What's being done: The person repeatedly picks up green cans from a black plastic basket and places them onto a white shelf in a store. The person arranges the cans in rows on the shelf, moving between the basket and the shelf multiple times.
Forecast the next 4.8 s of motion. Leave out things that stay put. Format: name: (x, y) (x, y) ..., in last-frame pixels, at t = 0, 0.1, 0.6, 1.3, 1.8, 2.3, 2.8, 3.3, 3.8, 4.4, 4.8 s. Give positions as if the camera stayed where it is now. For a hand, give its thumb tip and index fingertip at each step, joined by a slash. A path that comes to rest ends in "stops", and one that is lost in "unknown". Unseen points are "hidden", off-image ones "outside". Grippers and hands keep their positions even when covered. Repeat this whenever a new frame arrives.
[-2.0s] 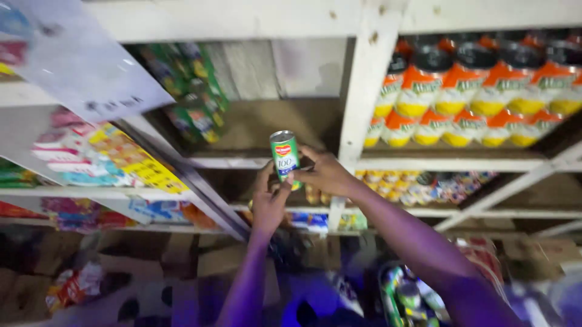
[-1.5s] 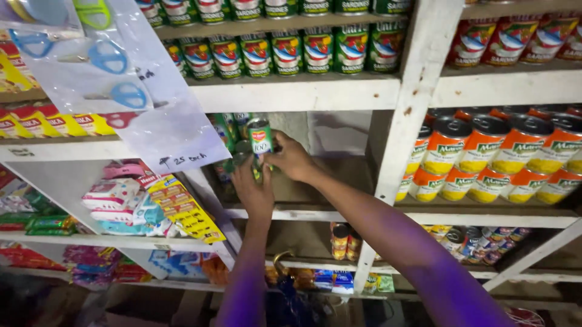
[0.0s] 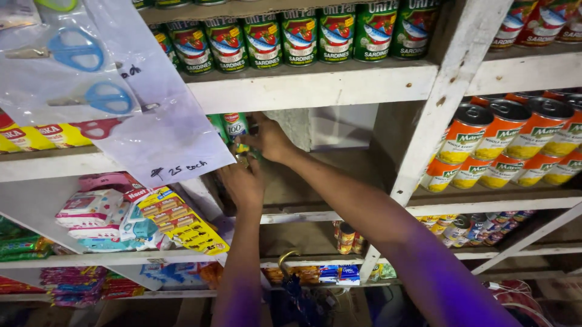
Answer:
green Del Monte juice can: (236, 130) (235, 129) (218, 162) stops
green Del Monte juice can: hidden hidden hidden hidden (472, 304) (475, 305) (474, 325) (439, 298) (381, 296) (258, 209) (227, 179)
left hand: (252, 155)/(236, 139) (251, 158)/(234, 143) (357, 307)/(352, 297) outside (455, 316)/(450, 299) (467, 323)/(462, 305) outside outside/(425, 310) (390, 326)/(372, 301) (267, 237)/(254, 227) (233, 213)/(222, 205)
right hand: (238, 140)/(245, 116) (238, 141)/(245, 115) (377, 321)/(373, 308) outside outside/(468, 325) outside outside/(478, 325) (455, 322)/(449, 296) (391, 317)/(384, 286) (263, 234)/(268, 198) (230, 202)/(241, 170)

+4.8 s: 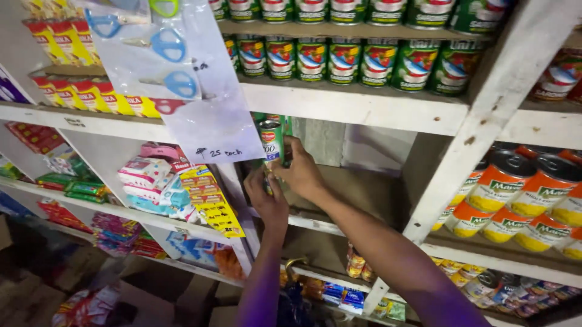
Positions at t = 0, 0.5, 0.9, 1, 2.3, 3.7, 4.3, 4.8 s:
left hand: (272, 176)/(263, 168) (265, 180)/(248, 172) (276, 181)/(247, 171) (276, 181)/(246, 171) (261, 179)/(249, 177) outside outside outside
right hand: (270, 166)/(284, 139) (253, 159)/(264, 131) (247, 160)/(246, 145) (248, 160)/(246, 147) (268, 184)/(270, 180) outside outside outside

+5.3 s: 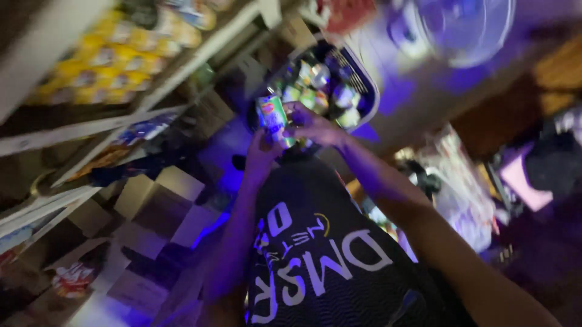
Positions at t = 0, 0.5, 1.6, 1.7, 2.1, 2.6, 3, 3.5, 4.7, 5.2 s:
green Del Monte juice can: (274, 118) (240, 113) outside outside outside outside outside stops
green Del Monte juice can: hidden hidden hidden hidden hidden hidden hidden hidden (274, 128) (284, 135)
left hand: (282, 143)/(274, 126) (239, 159)/(220, 145) outside outside outside outside outside (254, 147)/(250, 143) (276, 143)/(269, 139) (295, 147)/(287, 145)
right hand: (286, 135)/(278, 111) (233, 156)/(216, 128) outside outside outside outside (125, 184)/(109, 178) (314, 135)/(314, 132) (300, 147)/(299, 140) (304, 141)/(302, 135)

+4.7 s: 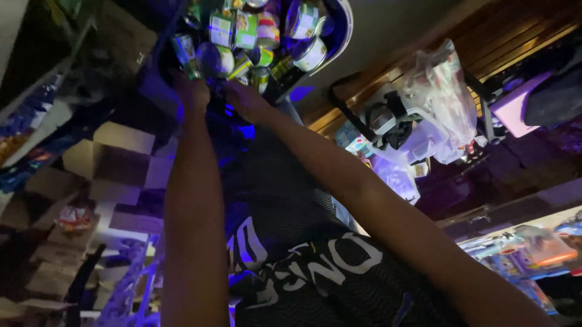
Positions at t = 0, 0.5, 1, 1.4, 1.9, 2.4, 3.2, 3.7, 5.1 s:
green Del Monte juice can: (186, 55) (204, 67) (207, 86) (116, 119) (10, 191) outside outside outside hidden
left hand: (197, 76)/(186, 71) (225, 79)/(214, 77) (227, 110)/(208, 93) (175, 147)/(117, 115) (100, 199)/(21, 202) (6, 249)/outside outside outside (191, 127)/(186, 116)
right hand: (227, 98)/(223, 84) (231, 82)/(226, 73) (220, 95)/(211, 73) (154, 160)/(106, 117) (77, 216)/(15, 182) outside outside outside (297, 102)/(297, 92)

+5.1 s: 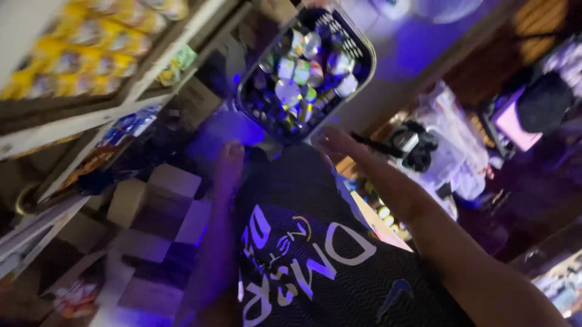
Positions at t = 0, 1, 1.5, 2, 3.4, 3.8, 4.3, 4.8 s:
green Del Monte juice can: hidden hidden hidden hidden (263, 66) (264, 88) (282, 113) (267, 116)
left hand: (239, 146)/(236, 142) (288, 118)/(285, 115) (290, 119)/(287, 116) (287, 120)/(284, 120) (252, 107)/(249, 104) (257, 110)/(248, 99) (292, 127)/(279, 113) (273, 134)/(262, 115)
right hand: (315, 142)/(315, 137) (299, 103)/(296, 93) (296, 100)/(293, 87) (293, 99)/(288, 81) (249, 74)/(253, 79) (272, 98)/(275, 101) (288, 113)/(285, 104) (275, 125)/(264, 98)

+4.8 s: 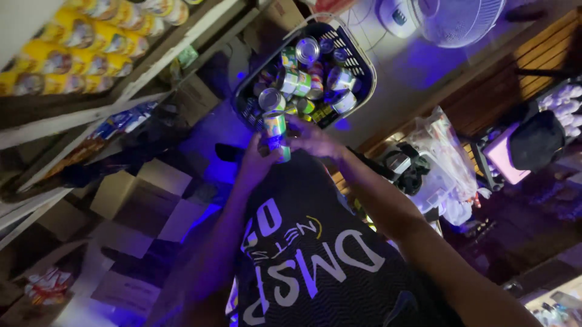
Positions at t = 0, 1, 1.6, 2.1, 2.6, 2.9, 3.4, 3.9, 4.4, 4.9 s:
green Del Monte juice can: (276, 134) (141, 187) outside outside outside outside outside outside outside outside
left hand: (280, 152)/(271, 132) (134, 193)/(67, 184) outside outside outside outside outside outside outside (6, 213)/outside
right hand: (284, 144)/(275, 117) (182, 191)/(146, 174) outside outside outside outside outside outside outside (94, 148)/(84, 135)

